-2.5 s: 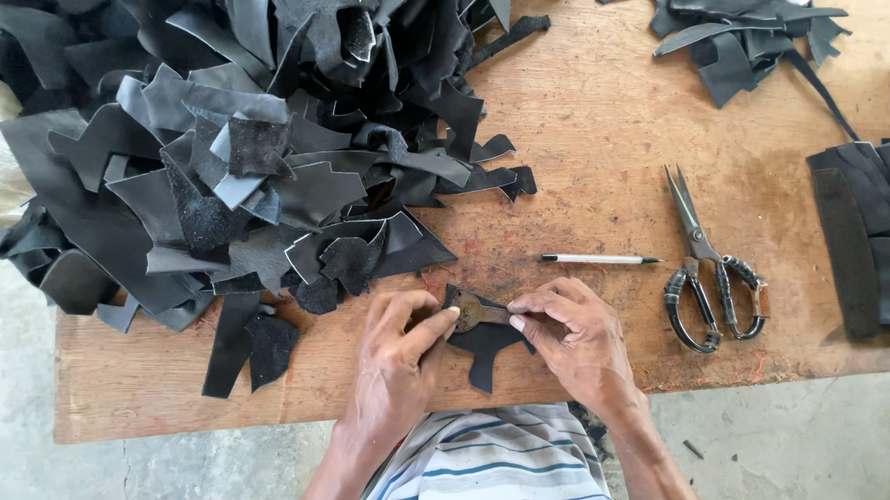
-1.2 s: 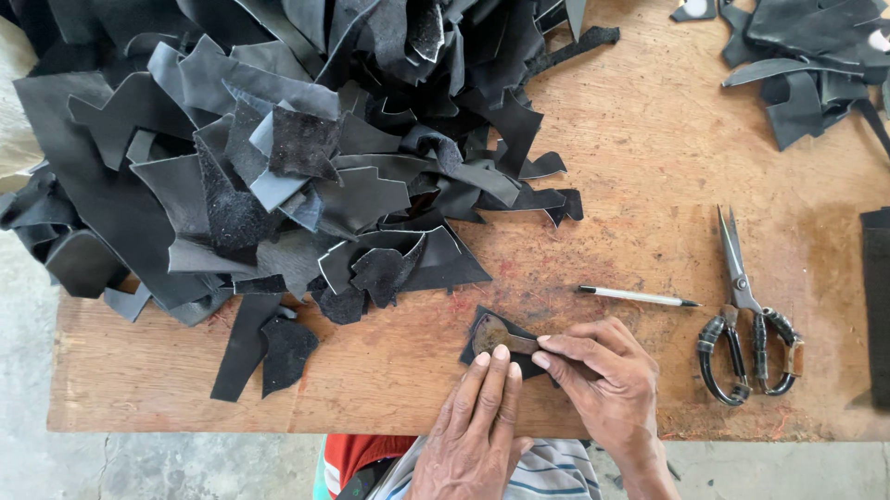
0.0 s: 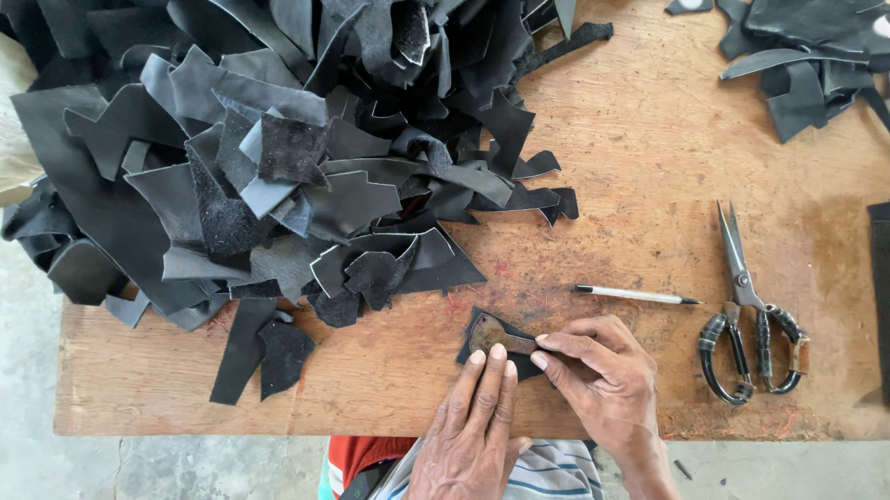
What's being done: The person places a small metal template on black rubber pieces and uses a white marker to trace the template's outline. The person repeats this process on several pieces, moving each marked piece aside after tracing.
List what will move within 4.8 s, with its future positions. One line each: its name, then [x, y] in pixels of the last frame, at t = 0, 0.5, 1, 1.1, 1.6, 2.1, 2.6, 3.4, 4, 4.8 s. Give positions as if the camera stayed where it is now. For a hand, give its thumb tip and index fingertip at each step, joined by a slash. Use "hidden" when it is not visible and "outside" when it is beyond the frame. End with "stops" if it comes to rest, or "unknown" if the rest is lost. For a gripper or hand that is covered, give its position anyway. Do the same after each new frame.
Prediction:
small metal template: [495, 336] [496, 335] [491, 319] [490, 315] [498, 307] [511, 310] [514, 311] [518, 308] stops
white marker pen: [637, 294] [637, 294] [627, 289] [638, 274] [583, 314] [560, 322] [551, 318] [535, 345] [542, 341] [525, 349]
black rubber piece with pointed prongs: [498, 344] [501, 344] [505, 332] [505, 329] [493, 321] [501, 322] [503, 323] [508, 322] stops
left hand: [528, 448]/[505, 368] [543, 449]/[518, 357] [546, 420]/[518, 335] [555, 420]/[519, 330] [568, 392]/[533, 319] [564, 391]/[549, 327] [574, 389]/[552, 330] [585, 404]/[568, 346] [583, 402]/[565, 342] [587, 408]/[575, 351]
right hand: [536, 358]/[543, 336] [536, 358]/[550, 324] [657, 303]/[657, 280] [666, 296]/[654, 266] [541, 308]/[546, 297] [533, 310]/[530, 294] [539, 306]/[530, 291] [527, 341]/[524, 324] [534, 345]/[531, 333] [528, 341]/[522, 331]

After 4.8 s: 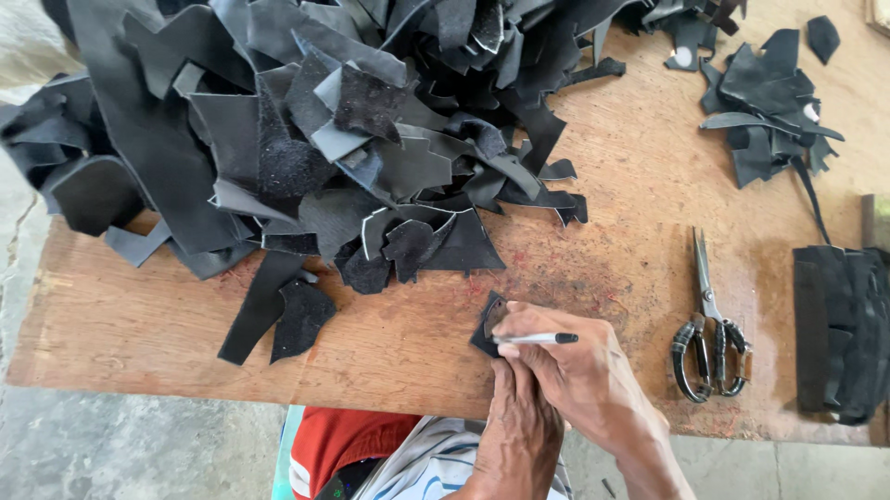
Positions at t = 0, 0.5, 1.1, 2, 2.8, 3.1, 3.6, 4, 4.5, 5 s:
small metal template: [495, 318] [492, 321] [494, 322] [493, 323] [478, 323] stops
white marker pen: [535, 339] [538, 329] [551, 316] [554, 316] [541, 310] [544, 319] [541, 327] [523, 311] [527, 310] [541, 331]
black rubber piece with pointed prongs: [484, 333] [481, 335] [483, 333] [481, 337] [468, 329] [490, 349] [486, 355] stops
left hand: [546, 417]/[539, 362] [544, 418]/[536, 359] [551, 407]/[542, 347] [545, 408]/[531, 350] [526, 436]/[512, 345] [516, 431]/[509, 347] [509, 428]/[502, 349] [504, 428]/[498, 351] [502, 427]/[496, 350] [504, 424]/[498, 342]
right hand: [513, 343]/[508, 332] [511, 333]/[506, 319] [516, 315]/[515, 304] [520, 314]/[516, 304] [512, 313]/[509, 294] [511, 318]/[509, 304] [513, 331]/[510, 317] [502, 318]/[497, 304] [505, 315]/[499, 302] [513, 334]/[512, 321]

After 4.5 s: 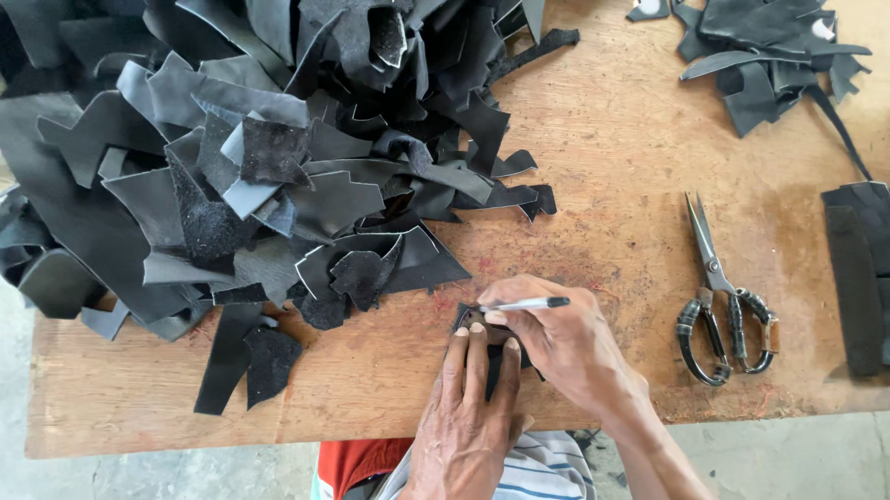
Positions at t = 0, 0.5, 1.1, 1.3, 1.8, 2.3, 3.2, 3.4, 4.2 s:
small metal template: [483, 326] [482, 324] [480, 325] [478, 326] [508, 335] [515, 334] [515, 333] [516, 332] hidden
white marker pen: [523, 304] [542, 324] [566, 337] [564, 341] [580, 342] [581, 346] [564, 348] [581, 355] [535, 349]
left hand: [525, 422]/[506, 346] [527, 419]/[506, 338] [525, 418]/[503, 344] [518, 412]/[500, 341] [463, 366]/[503, 330] [467, 343]/[506, 335] [474, 337]/[506, 330] stops
right hand: [501, 312]/[493, 300] [512, 331]/[510, 317] [534, 341]/[524, 326] [529, 343]/[520, 328] [541, 345]/[544, 328] [542, 351]/[538, 336] [536, 347]/[527, 330] [537, 350]/[527, 341] [508, 351]/[493, 339]

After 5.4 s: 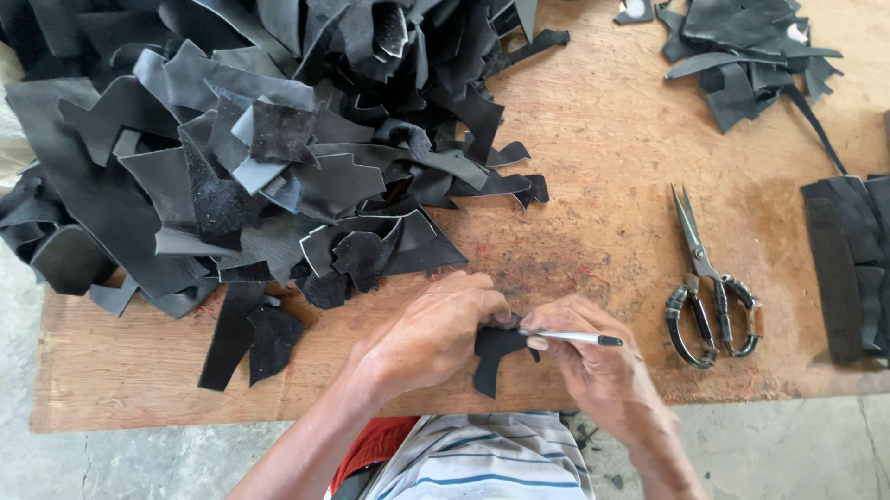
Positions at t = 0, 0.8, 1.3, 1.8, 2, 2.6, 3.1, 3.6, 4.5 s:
white marker pen: [572, 336] [580, 285] [578, 290] [578, 290] [575, 290] [582, 287] [591, 288] [602, 289] [602, 289]
black rubber piece with pointed prongs: [494, 349] [484, 324] [484, 338] [731, 34] hidden hidden hidden hidden hidden
left hand: [477, 329]/[500, 320] [476, 332]/[446, 263] [457, 331]/[459, 307] [466, 315]/[458, 300] [477, 313]/[469, 295] [436, 254]/[442, 226] [441, 262]/[432, 252] [445, 248]/[432, 241] [428, 238]/[420, 219]
right hand: [536, 339]/[531, 324] [580, 299]/[596, 291] [490, 336]/[500, 295] [652, 225]/[643, 204] [561, 285]/[572, 257] [554, 280]/[561, 263] [475, 140]/[484, 116] [415, 167]/[415, 133] [462, 66]/outside

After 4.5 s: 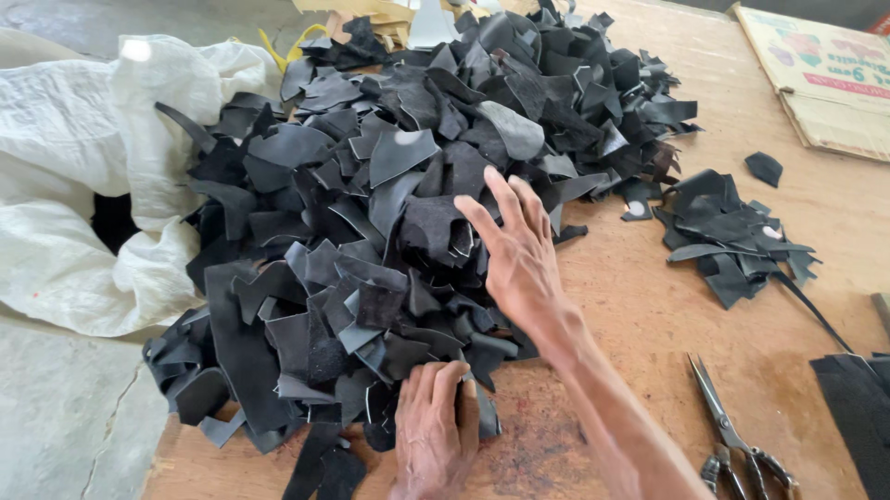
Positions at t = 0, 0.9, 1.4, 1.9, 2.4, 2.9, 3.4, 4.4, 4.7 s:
small metal template: [599, 431] [599, 431] [599, 431] [599, 431] [599, 431] [599, 431] [599, 431] [613, 445] [556, 469]
white marker pen: [628, 449] [628, 449] [628, 449] [628, 449] [621, 439] [614, 430] [641, 427] [657, 418] [657, 418]
black rubber piece with square notch: hidden hidden hidden hidden [506, 358] [502, 399] [508, 425] [525, 460] [517, 458]
grey tapered rubber scrap: hidden hidden [400, 184] [532, 286] [539, 408] [562, 335] stops
left hand: [468, 383]/[462, 365] [497, 403]/[488, 354] [495, 407]/[479, 358] [484, 391]/[469, 347] [483, 361]/[467, 328] [479, 380]/[488, 330] [484, 387]/[479, 379] [457, 463]/[475, 429] [453, 466]/[483, 418]
right hand: [502, 247]/[459, 200] [538, 355]/[509, 304] [406, 191]/[408, 138] [540, 292]/[538, 256] [568, 423]/[559, 395] [605, 430]/[616, 398] [621, 430]/[631, 416] [613, 461]/[612, 443] [564, 473]/[553, 454]

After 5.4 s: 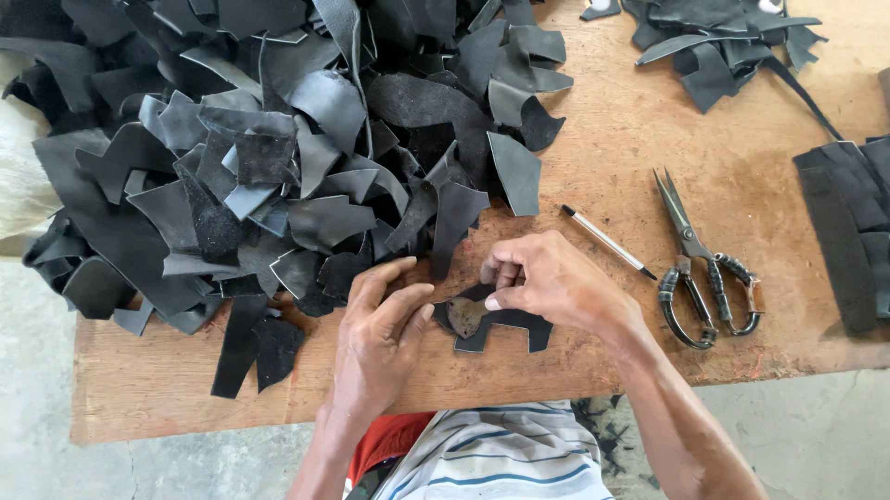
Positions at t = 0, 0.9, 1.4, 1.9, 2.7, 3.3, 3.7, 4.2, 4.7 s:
small metal template: [467, 314] [482, 315] [485, 315] [563, 246] [488, 335] [473, 348] stops
black rubber piece with square notch: [495, 314] [499, 315] [497, 312] [530, 337] [485, 362] [494, 357] [497, 358] [499, 361] [506, 361]
left hand: [428, 311]/[427, 287] [456, 336]/[439, 303] [455, 341]/[434, 312] [506, 361]/[524, 342] [446, 344]/[443, 325] [448, 361]/[438, 340] [446, 366]/[436, 343] [447, 364]/[435, 342] [453, 367]/[443, 348]
right hand: [492, 304]/[492, 281] [496, 312]/[501, 287] [508, 314]/[508, 294] [581, 275]/[580, 256] [505, 357]/[507, 348] [502, 375]/[507, 357] [512, 390]/[504, 369] [516, 386]/[509, 365] [518, 401]/[517, 363]

